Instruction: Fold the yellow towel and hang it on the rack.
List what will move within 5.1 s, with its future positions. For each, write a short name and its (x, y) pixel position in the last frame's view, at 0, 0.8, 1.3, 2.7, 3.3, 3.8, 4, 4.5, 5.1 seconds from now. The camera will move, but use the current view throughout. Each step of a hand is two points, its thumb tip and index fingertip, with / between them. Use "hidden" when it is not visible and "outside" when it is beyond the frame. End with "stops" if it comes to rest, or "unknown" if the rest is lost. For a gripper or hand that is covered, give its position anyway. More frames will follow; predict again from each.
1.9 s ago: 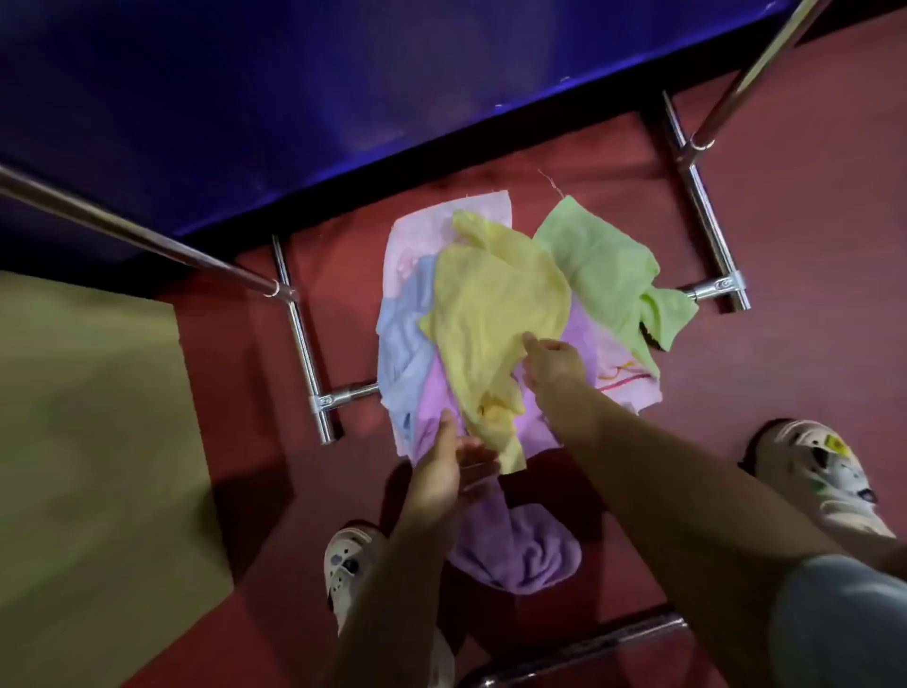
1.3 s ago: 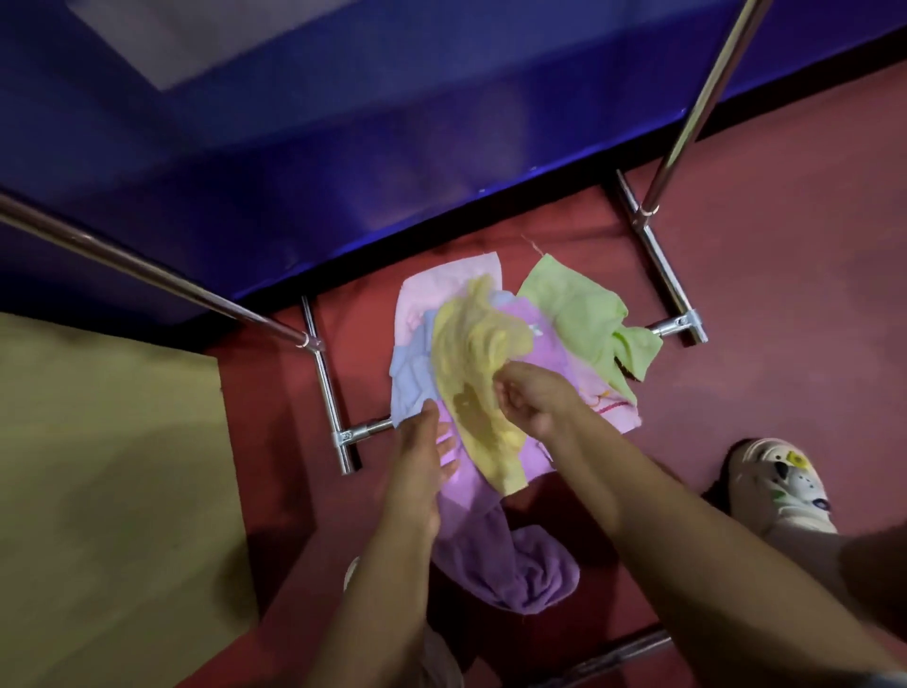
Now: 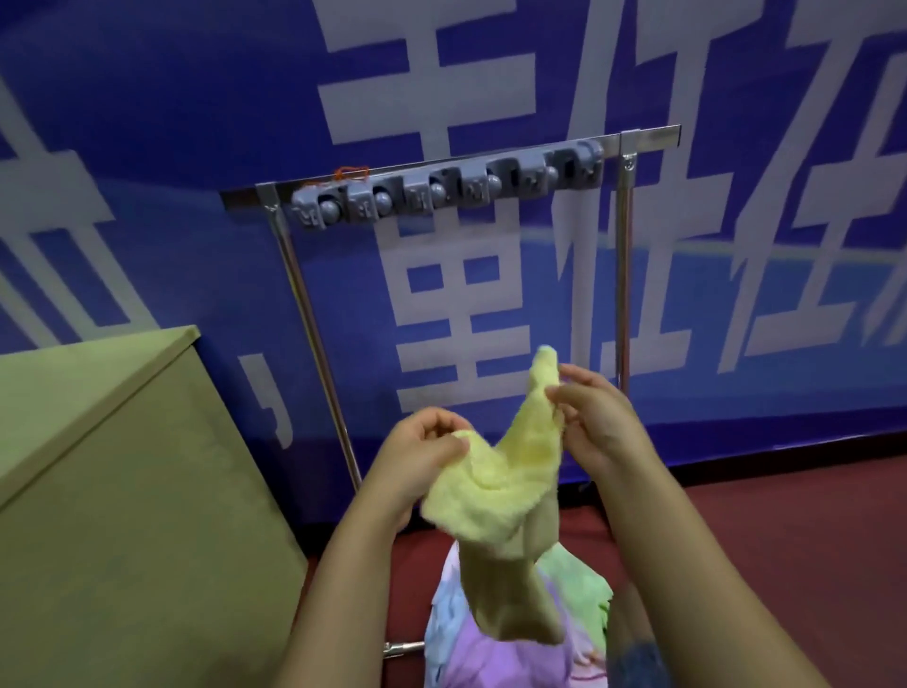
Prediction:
yellow towel: (506, 508) (471, 442) (450, 445) (488, 438) (464, 474) (484, 453) (478, 453) (470, 446) (460, 431)
left hand: (464, 442)/(474, 434) (444, 354)/(444, 351) (444, 339)/(453, 337) (329, 387)/(349, 386) (379, 357)/(383, 365) (472, 355)/(477, 353) (465, 352)/(472, 346) (479, 347)/(483, 322) (464, 341)/(458, 343)
right hand: (544, 393)/(550, 369) (498, 344)/(493, 327) (462, 349)/(463, 344) (595, 295)/(581, 299) (531, 355)/(534, 353) (481, 349)/(475, 337) (468, 341)/(463, 340) (479, 324)/(472, 317) (466, 330)/(451, 336)

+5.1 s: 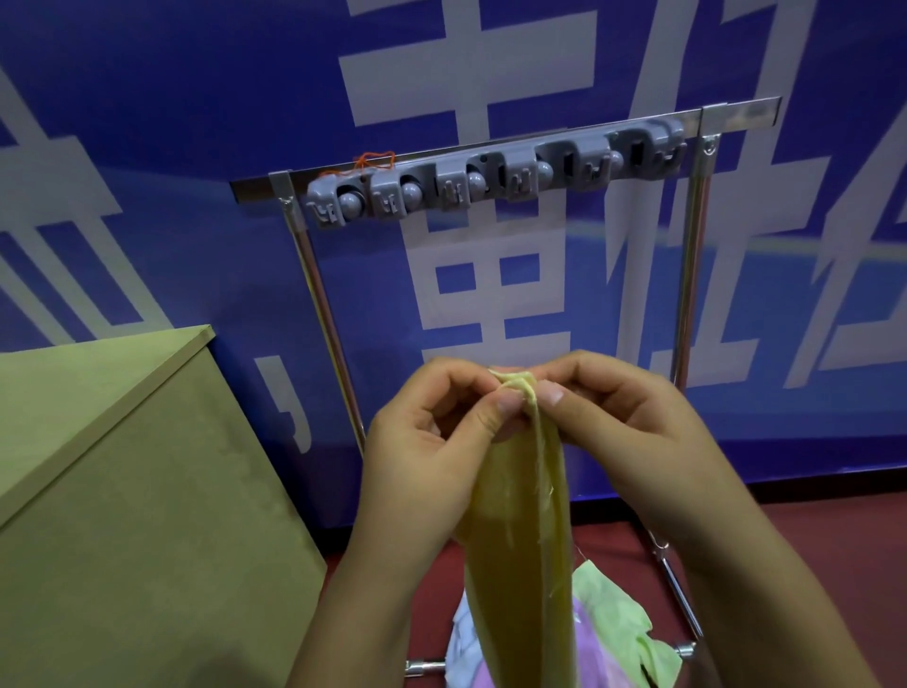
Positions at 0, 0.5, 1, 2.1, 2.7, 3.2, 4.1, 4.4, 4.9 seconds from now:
yellow towel: (520, 532) (520, 521) (512, 494) (550, 528) (496, 524) (517, 524) (485, 526) (494, 538) (513, 538)
left hand: (524, 398)/(513, 397) (495, 448)/(470, 380) (429, 439)/(392, 422) (416, 362)/(426, 369) (462, 400)/(452, 421) (490, 416)/(481, 411) (473, 417)/(473, 397) (470, 429)/(463, 362) (505, 462)/(484, 415)
right hand: (529, 384)/(507, 393) (550, 383)/(530, 393) (575, 350)/(562, 363) (625, 356)/(628, 362) (547, 380)/(546, 384) (501, 406)/(502, 396) (493, 421)/(484, 386) (495, 422)/(490, 393) (539, 403)/(521, 395)

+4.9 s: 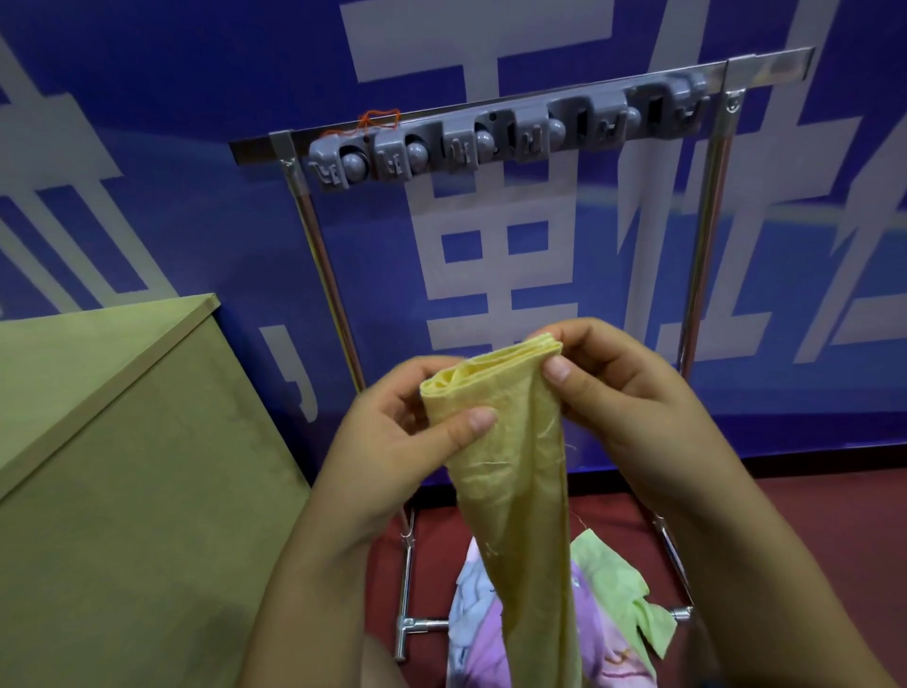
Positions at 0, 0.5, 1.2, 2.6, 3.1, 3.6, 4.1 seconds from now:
yellow towel: (517, 496) (495, 488) (514, 516) (502, 434) (497, 401) (478, 400) (472, 403)
left hand: (511, 423)/(490, 376) (461, 345)/(458, 330) (552, 391)/(521, 347) (516, 256)/(499, 236) (489, 195)/(474, 180) (501, 167)/(485, 156) (440, 169)/(429, 159)
right hand: (547, 363)/(529, 354) (548, 343)/(535, 338) (524, 365)/(511, 352) (543, 447)/(553, 446) (526, 450)/(512, 434) (509, 444)/(499, 446) (516, 447)/(539, 463)

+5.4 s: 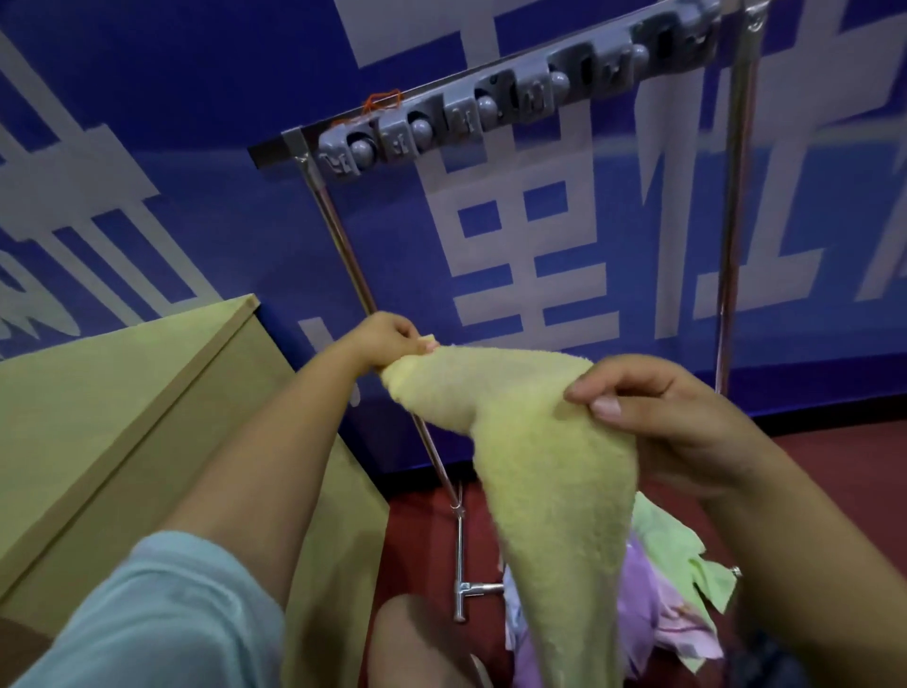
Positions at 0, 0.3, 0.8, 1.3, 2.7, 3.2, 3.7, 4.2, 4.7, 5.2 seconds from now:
yellow towel: (546, 468) (580, 472) (569, 468) (558, 489) (472, 406) (462, 419) (464, 405) (478, 413) (449, 418) (410, 408)
left hand: (436, 345)/(424, 355) (480, 449)/(474, 458) (482, 360)/(518, 380) (477, 345)/(455, 342) (415, 302)/(395, 257) (411, 292)/(384, 231) (429, 282)/(378, 232) (438, 282)/(409, 232) (389, 278)/(381, 251) (389, 268)/(356, 248)
right hand: (620, 420)/(586, 402) (640, 365)/(615, 339) (608, 373)/(577, 341) (559, 402)/(533, 384) (501, 336)/(454, 266) (482, 323)/(450, 265) (472, 321)/(464, 261) (457, 311)/(466, 215) (413, 318)/(386, 319) (420, 350)/(392, 337)

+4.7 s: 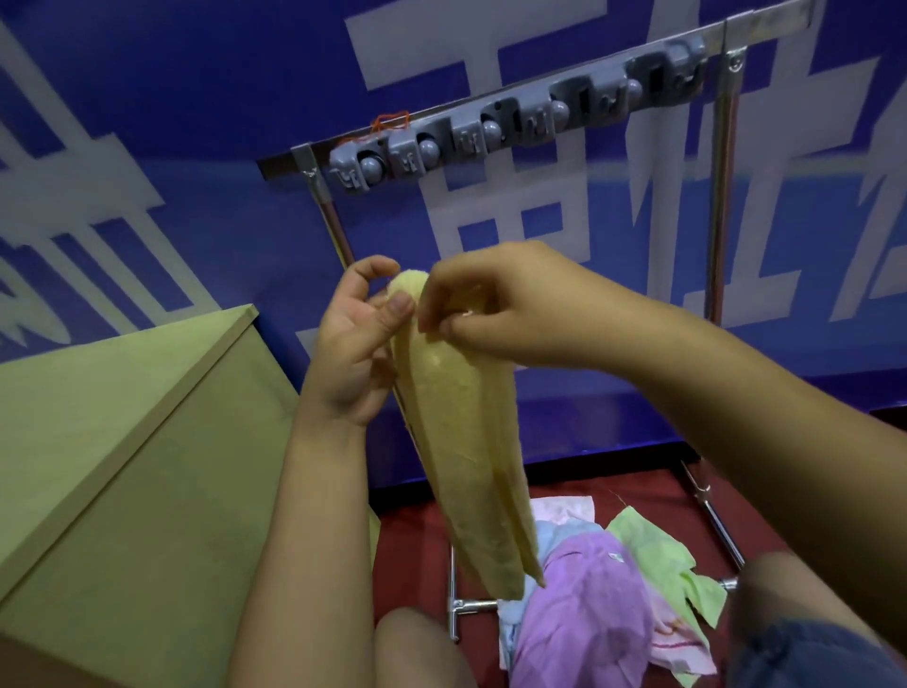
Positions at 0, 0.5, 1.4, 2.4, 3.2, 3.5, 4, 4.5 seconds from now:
yellow towel: (468, 418) (446, 413) (362, 282) (320, 198) (346, 224) (356, 241) (363, 261) (355, 257)
left hand: (416, 284)/(403, 260) (415, 275)/(382, 256) (354, 273)/(334, 249) (288, 176)/(291, 167) (313, 184)/(348, 155) (312, 178)/(351, 161) (344, 178)/(362, 181) (309, 116)/(361, 156)
right hand: (436, 323)/(411, 323) (441, 353)/(415, 341) (310, 165)/(309, 188) (325, 4)/(296, 34) (457, 136)/(423, 154) (450, 207)/(421, 213) (403, 278)/(402, 267) (390, 232)/(384, 230)

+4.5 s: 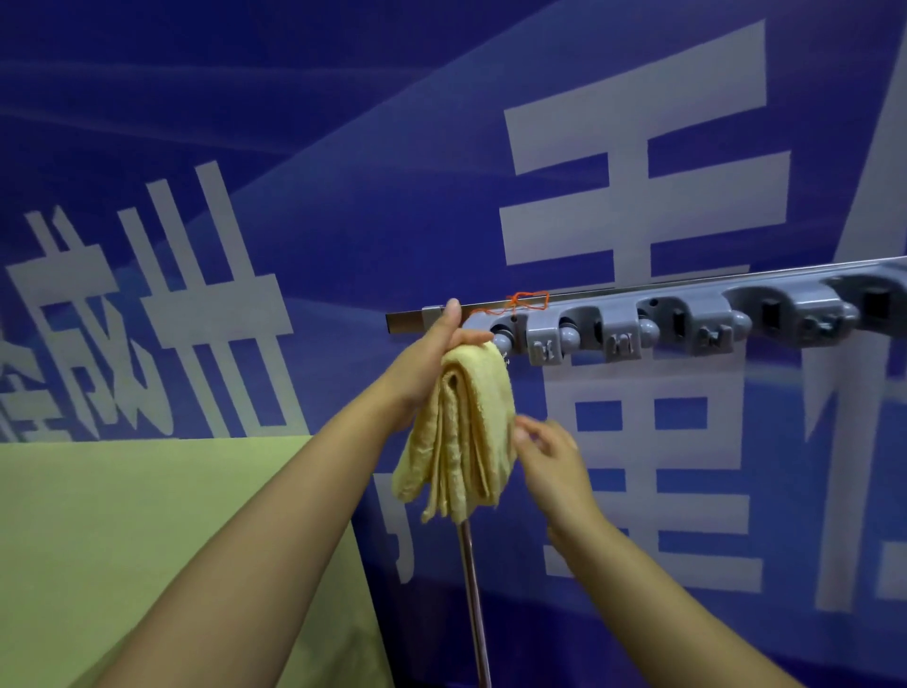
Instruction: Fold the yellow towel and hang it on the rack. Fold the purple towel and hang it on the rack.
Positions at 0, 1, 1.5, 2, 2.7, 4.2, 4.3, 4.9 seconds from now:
yellow towel: (461, 426) (504, 466) stops
left hand: (457, 302)/(497, 338) outside outside outside outside outside/(807, 661) outside (659, 624)/(668, 642)
right hand: (514, 422)/(504, 414) outside outside outside outside outside outside outside

